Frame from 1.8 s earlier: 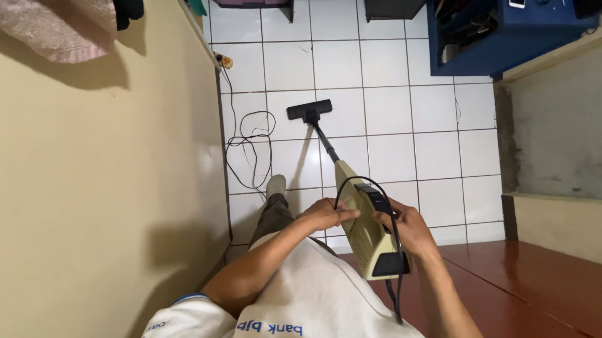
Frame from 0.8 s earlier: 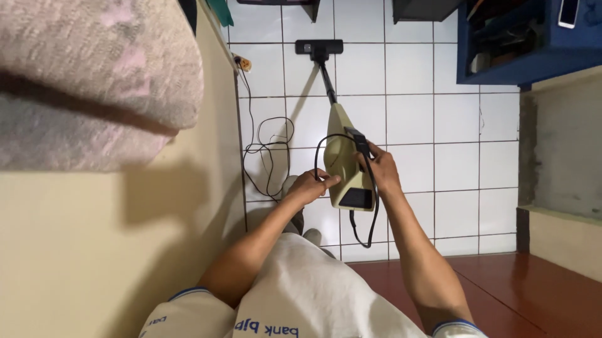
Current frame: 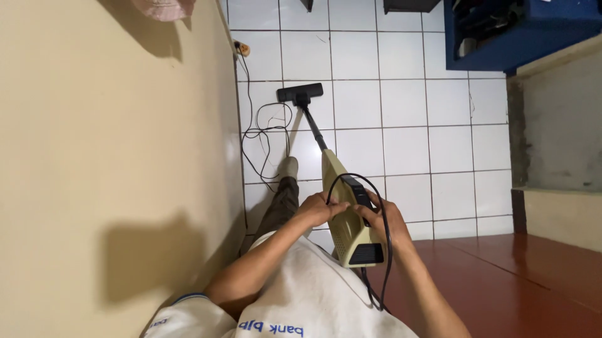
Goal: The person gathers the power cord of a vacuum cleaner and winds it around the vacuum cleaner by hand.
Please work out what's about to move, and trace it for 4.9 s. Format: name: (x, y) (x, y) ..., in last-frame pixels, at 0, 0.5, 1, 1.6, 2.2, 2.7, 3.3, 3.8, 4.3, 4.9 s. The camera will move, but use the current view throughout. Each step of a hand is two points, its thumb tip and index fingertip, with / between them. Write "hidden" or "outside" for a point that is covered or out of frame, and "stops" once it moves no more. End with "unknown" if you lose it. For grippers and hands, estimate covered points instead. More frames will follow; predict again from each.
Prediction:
cream and black stick vacuum cleaner: (340, 191) (325, 111) (308, 46) (301, 70) (302, 165) (299, 148) (284, 57) (266, 27) (294, 100) (324, 182)
black power cord: (380, 199) (368, 131) (351, 84) (346, 105) (365, 188) (375, 162) (360, 68) (336, 51) (370, 128) (422, 187)
left hand: (348, 205)/(334, 204) (337, 140)/(325, 135) (318, 83)/(304, 91) (310, 103)/(298, 111) (322, 193)/(314, 197) (331, 196)/(308, 177) (314, 95)/(294, 95) (293, 78)/(269, 71) (322, 145)/(303, 143) (356, 224)/(331, 219)
right hand: (356, 208)/(363, 193) (341, 124)/(344, 116) (322, 57)/(329, 52) (313, 86)/(322, 77) (311, 177)/(318, 170) (310, 163)/(312, 159) (297, 74)/(299, 71) (270, 38)/(278, 37) (306, 119)/(312, 108) (341, 191)/(338, 183)

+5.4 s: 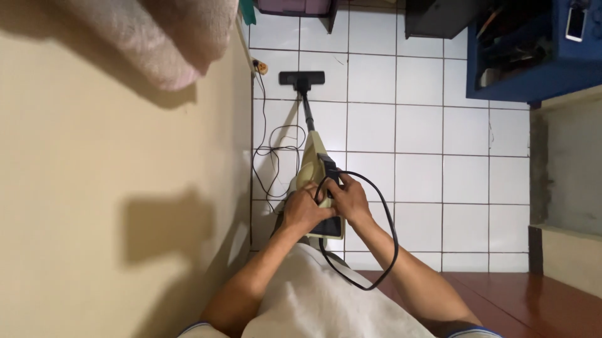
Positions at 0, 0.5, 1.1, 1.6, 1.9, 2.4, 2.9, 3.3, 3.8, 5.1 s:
cream and black stick vacuum cleaner: (316, 162) (322, 94) (356, 157) (381, 236) (379, 216) (369, 127) (380, 133) (403, 224) (408, 256) (397, 183)
black power cord: (385, 203) (388, 132) (447, 207) (489, 305) (482, 287) (445, 177) (461, 183) (515, 301) outside (481, 270)
left hand: (336, 212)/(318, 206) (339, 142)/(324, 137) (386, 219)/(367, 206) (417, 315)/(396, 291) (407, 286)/(391, 265) (385, 184)/(371, 174) (397, 190)/(384, 179) (433, 294)/(417, 276) (434, 336)/(418, 314) (409, 249)/(397, 234)
right hand: (329, 180)/(330, 181) (334, 111)/(344, 110) (379, 179)/(384, 171) (417, 264)/(419, 249) (408, 240)/(411, 228) (388, 150)/(392, 150) (400, 153)/(407, 149) (434, 250)/(436, 239) (438, 290)/(443, 277) (422, 210)/(425, 206)

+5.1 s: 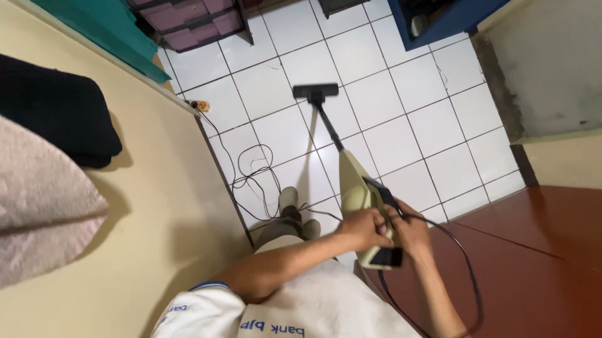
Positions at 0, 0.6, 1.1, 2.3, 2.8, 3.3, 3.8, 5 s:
cream and black stick vacuum cleaner: (358, 188) (367, 213) (322, 96) (310, 8) (343, 14) (298, 55) outside (445, 18)
black power cord: (459, 244) (467, 278) (371, 172) (313, 57) (362, 85) (309, 122) (285, 31) (425, 50)
left hand: (390, 247)/(376, 236) (391, 275)/(378, 262) (322, 150)/(319, 142) (285, 41)/(281, 32) (323, 55)/(318, 45) (273, 83)/(272, 74) outside (420, 33)/(416, 28)
right hand: (388, 207)/(392, 198) (397, 235)/(401, 227) (336, 116)/(342, 120) (306, 32)/(299, 41) (346, 34)/(337, 48) (304, 85)/(313, 97) outside/(302, 12) (442, 25)/(437, 33)

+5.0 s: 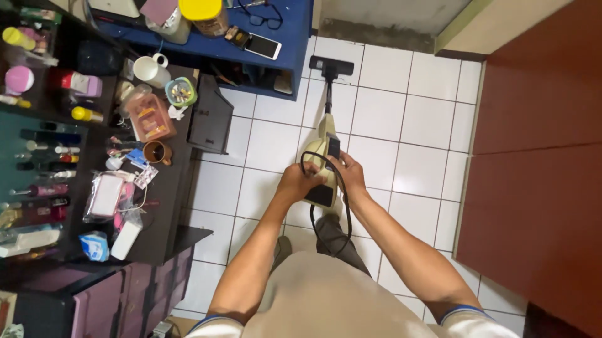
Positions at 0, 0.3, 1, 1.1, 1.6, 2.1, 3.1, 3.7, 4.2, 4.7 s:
cream and black stick vacuum cleaner: (324, 146) (343, 115) (339, 215) (336, 241) (335, 289) (358, 200) (372, 101) (374, 209) (378, 301) (380, 263)
black power cord: (341, 184) (377, 152) (369, 264) (368, 289) (357, 329) (384, 248) (401, 130) (410, 259) outside (406, 314)
left hand: (325, 180)/(316, 175) (348, 152)/(342, 149) (347, 256)/(338, 248) (345, 281)/(336, 272) (344, 332)/(334, 320) (362, 240)/(352, 231) (374, 135)/(363, 131) (384, 251)/(374, 244) outside/(378, 336) (389, 301)/(378, 294)
right hand: (329, 156)/(329, 151) (350, 130)/(350, 126) (352, 231)/(355, 218) (351, 257)/(352, 241) (351, 301)/(346, 280) (367, 222)/(366, 204) (378, 119)/(377, 113) (390, 236)/(390, 218) (393, 333)/(405, 298) (392, 295)/(403, 265)

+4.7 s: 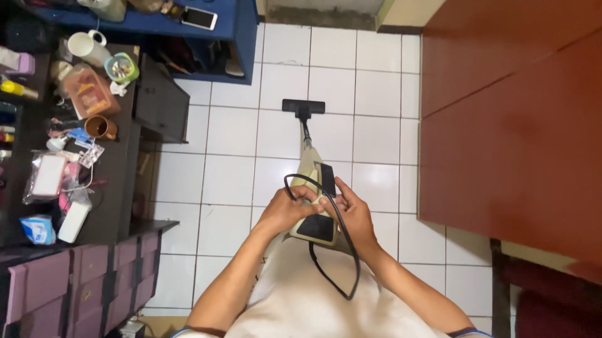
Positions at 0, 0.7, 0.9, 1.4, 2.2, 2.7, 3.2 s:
cream and black stick vacuum cleaner: (311, 175) (331, 77) (330, 54) (336, 32) (374, 158) (364, 230) (364, 212)
black power cord: (340, 218) (349, 106) (350, 86) (368, 67) (419, 181) (404, 259) (384, 244)
left hand: (322, 207)/(313, 206) (339, 102)/(331, 102) (340, 80)/(331, 82) (348, 63)/(342, 68) (390, 187)/(374, 187) (377, 269)/(358, 262) (374, 244)/(357, 239)
right hand: (323, 199)/(336, 178) (339, 93)/(347, 83) (341, 71)/(347, 62) (350, 50)/(350, 44) (391, 175)/(378, 168) (378, 260)/(378, 223) (373, 235)/(377, 204)

